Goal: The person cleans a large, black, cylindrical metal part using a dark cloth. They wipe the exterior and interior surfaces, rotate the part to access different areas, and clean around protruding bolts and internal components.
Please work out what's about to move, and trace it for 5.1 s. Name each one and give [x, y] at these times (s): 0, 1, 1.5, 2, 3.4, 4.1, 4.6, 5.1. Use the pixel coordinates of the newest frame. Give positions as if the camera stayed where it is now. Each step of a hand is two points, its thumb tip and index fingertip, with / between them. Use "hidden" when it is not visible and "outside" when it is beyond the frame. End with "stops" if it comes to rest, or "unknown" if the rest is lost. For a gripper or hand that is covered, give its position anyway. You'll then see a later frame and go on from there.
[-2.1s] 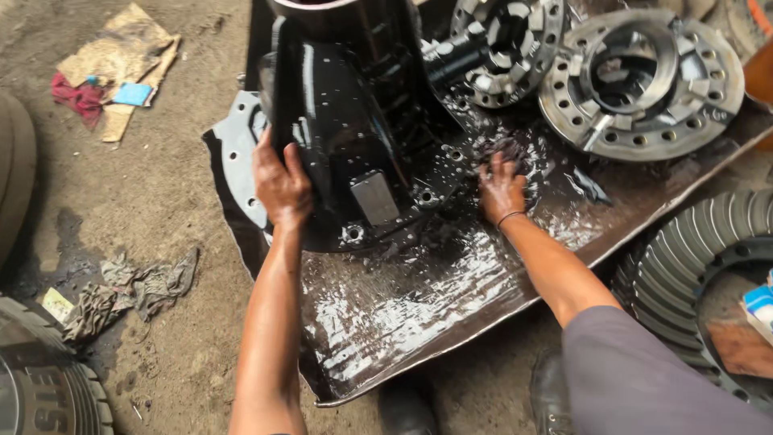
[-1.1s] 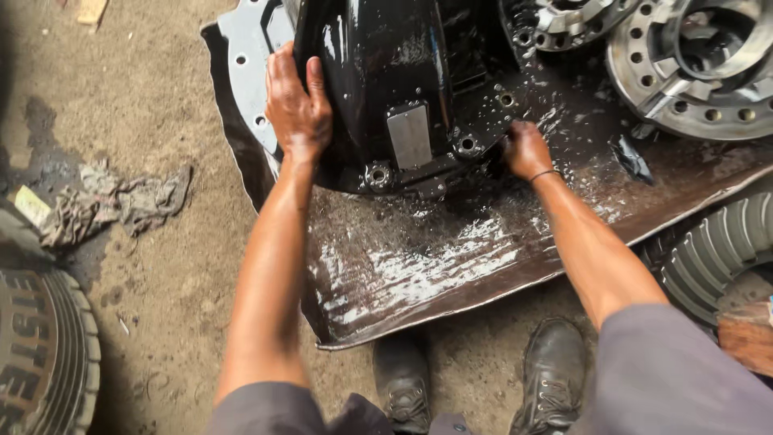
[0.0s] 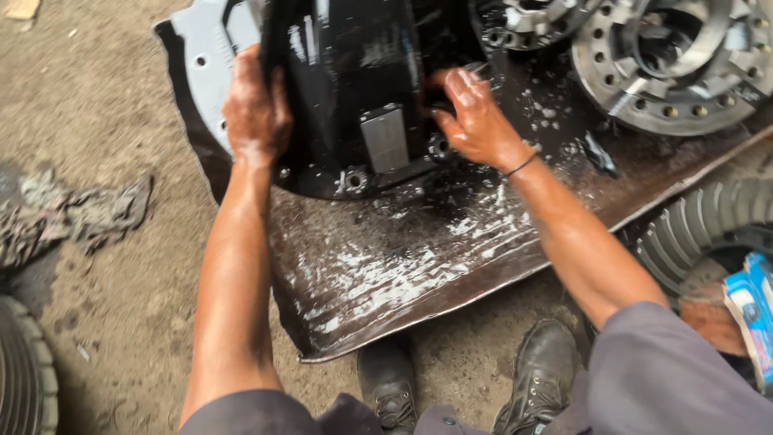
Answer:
large black metal differential housing: [344, 73] [354, 70] [357, 58] [356, 52] [378, 31] [362, 48] [351, 57] [351, 57]
dark wet cloth: [435, 97] [456, 87] [464, 79] [482, 76] [481, 33] [488, 143] [591, 159] [591, 159]
left hand: [275, 69]/[264, 48] [276, 63]/[266, 47] [276, 61]/[265, 42] [278, 62]/[268, 42] [279, 60]/[264, 43] [279, 62]/[267, 40] [333, 140]/[294, 90] [295, 157]/[263, 184]
right hand: [439, 117]/[438, 92] [460, 111]/[449, 105] [473, 96]/[464, 87] [480, 82]/[475, 76] [464, 57]/[470, 35] [498, 139]/[501, 129] [495, 115]/[453, 121] [486, 138]/[451, 119]

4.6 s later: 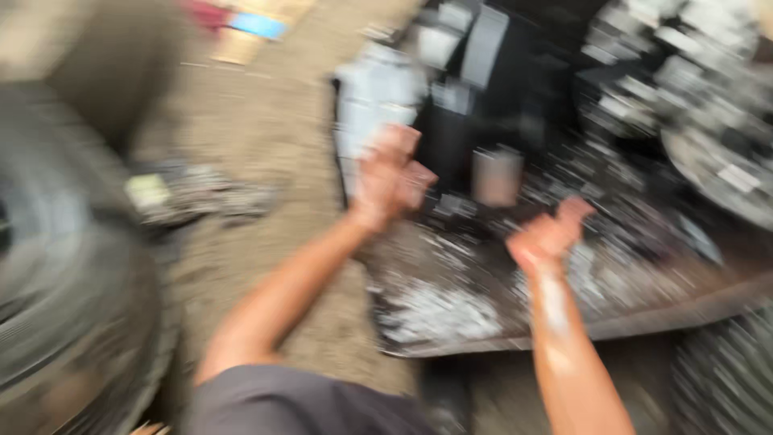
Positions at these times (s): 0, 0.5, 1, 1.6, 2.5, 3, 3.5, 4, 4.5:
large black metal differential housing: [471, 109] [471, 109] [470, 107] [471, 102] [514, 159] [563, 127] [517, 135] [496, 118] [473, 80]
left hand: [427, 175]/[408, 131] [387, 185]/[351, 204] [394, 167]/[390, 166] [411, 184]/[439, 168] [425, 239]/[455, 229] [442, 248]/[475, 240] [417, 262]/[428, 271] [517, 283]/[489, 231] [519, 182]/[478, 170]
right hand: [571, 181]/[530, 182] [561, 198]/[530, 178] [533, 193]/[513, 188] [527, 188]/[509, 180] [533, 250]/[522, 242] [564, 265]/[551, 252] [571, 239]/[557, 231] [584, 228]/[559, 220] [588, 160]/[588, 146]

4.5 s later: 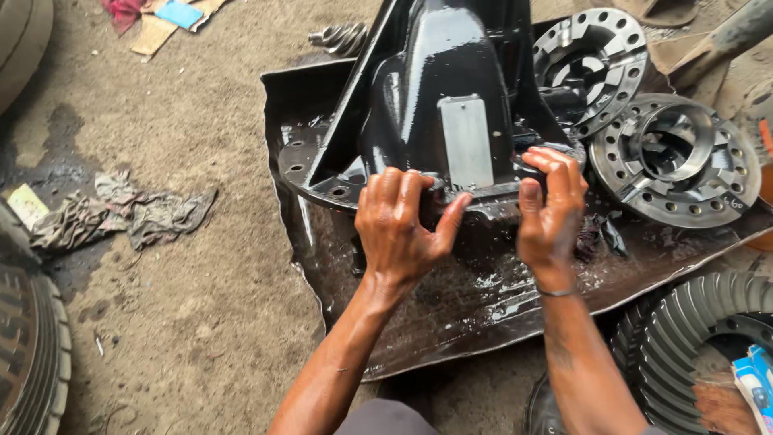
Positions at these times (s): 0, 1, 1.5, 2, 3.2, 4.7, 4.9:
large black metal differential housing: [429, 109] [444, 96] [465, 65] [444, 72] [456, 82] [430, 105] [420, 115]
left hand: [469, 195]/[430, 185] [432, 100]/[405, 116] [483, 0]/[457, 14] [358, 42]/[343, 32] [408, 114]/[361, 121] [313, 149]/[271, 154] [292, 141]/[256, 149]
right hand: [527, 172]/[525, 158] [524, 97]/[510, 104] [542, 41]/[530, 40] [551, 30]/[541, 35] [563, 39]/[555, 39] [517, 106]/[519, 88] [497, 123]/[509, 104]

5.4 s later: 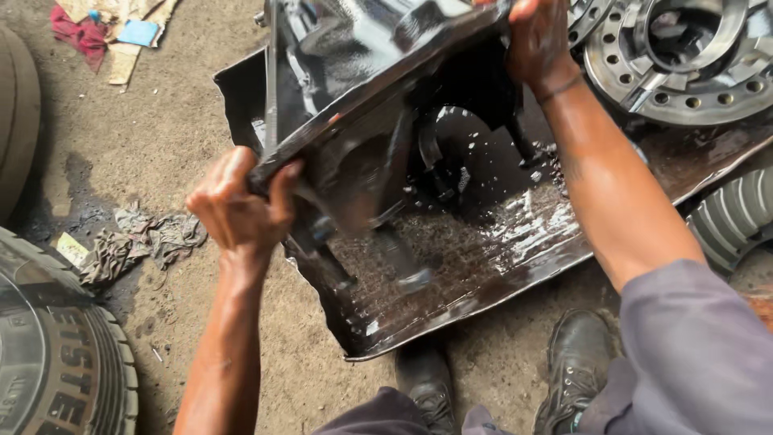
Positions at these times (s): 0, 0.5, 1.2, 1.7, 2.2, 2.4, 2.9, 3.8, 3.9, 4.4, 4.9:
large black metal differential housing: [386, 103] [355, 148] [331, 90] [327, 68] [316, 61] [304, 56] [311, 69] stops
dark wet cloth: [574, 157] [574, 157] [574, 157] [574, 157] [574, 157] [574, 157] [523, 138] [473, 149] [501, 120] [491, 139] [491, 133]
left hand: [295, 168]/[255, 190] [250, 220]/[218, 235] [181, 101]/[173, 112] [184, 13]/[159, 25] outside outside [206, 105]/[196, 89] [392, 155]/[391, 160] [395, 154]/[394, 161] [392, 159]/[388, 164] [390, 159]/[385, 163]

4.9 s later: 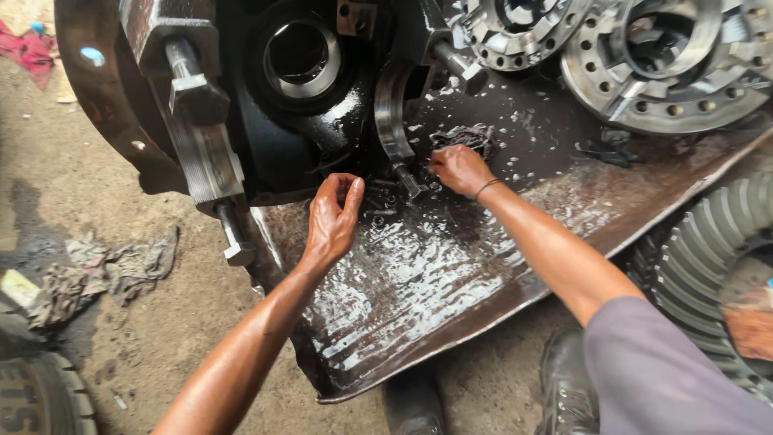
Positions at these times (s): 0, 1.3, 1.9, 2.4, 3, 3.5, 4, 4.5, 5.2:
dark wet cloth: [466, 143] [482, 136] [457, 158] [441, 175] [449, 200] [445, 199] [455, 200] stops
small black scouring piece: [608, 153] [608, 153] [608, 153] [608, 153] [608, 153] [608, 153] [608, 153] [608, 153] [521, 126]
left hand: [362, 181]/[356, 184] [447, 234]/[438, 234] [441, 129]/[457, 131] [459, 169]/[453, 170] [456, 204]/[450, 181] [448, 221]/[438, 191] [433, 243]/[422, 217] [419, 248]/[409, 224] [342, 282]/[343, 264]
right hand: [439, 163]/[436, 164] [488, 135]/[487, 112] [469, 149]/[463, 118] [470, 67]/[456, 74] [556, 132]/[580, 113] [544, 176]/[545, 163] [565, 84]/[542, 84] [509, 160]/[515, 155] [536, 125]/[537, 115]

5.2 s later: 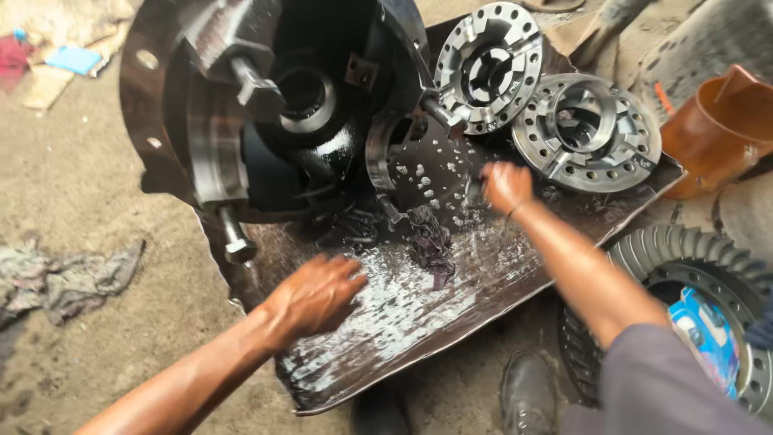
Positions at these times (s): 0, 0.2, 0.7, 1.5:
large black metal differential housing: [284, 109] [284, 109] [313, 78] [320, 77]
small black scouring piece: [479, 184] [478, 41] [404, 0] hidden
left hand: [353, 296]/[354, 281] [283, 164]/[273, 164] outside [217, 31]/[186, 5]
right hand: [490, 183]/[490, 176] [492, 47]/[487, 39] [413, 10]/[417, 1] outside/[400, 2]

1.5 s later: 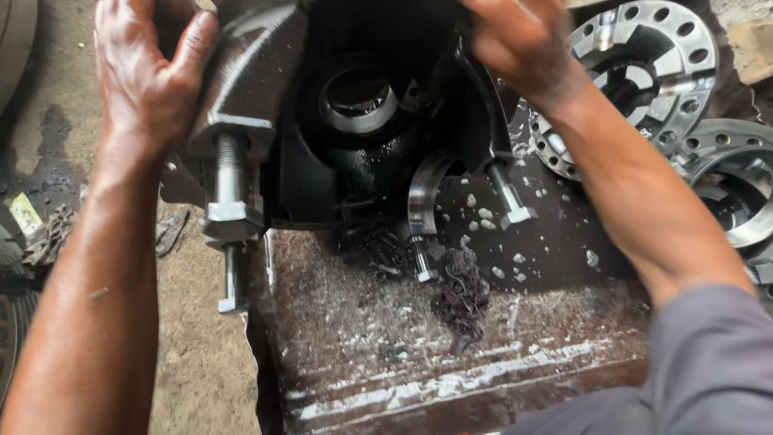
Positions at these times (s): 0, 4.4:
large black metal differential housing: [338, 109] [340, 135]
left hand: [205, 39]/outside [201, 37]/[182, 20]
right hand: [496, 12]/[486, 16] [517, 56]/[521, 45]

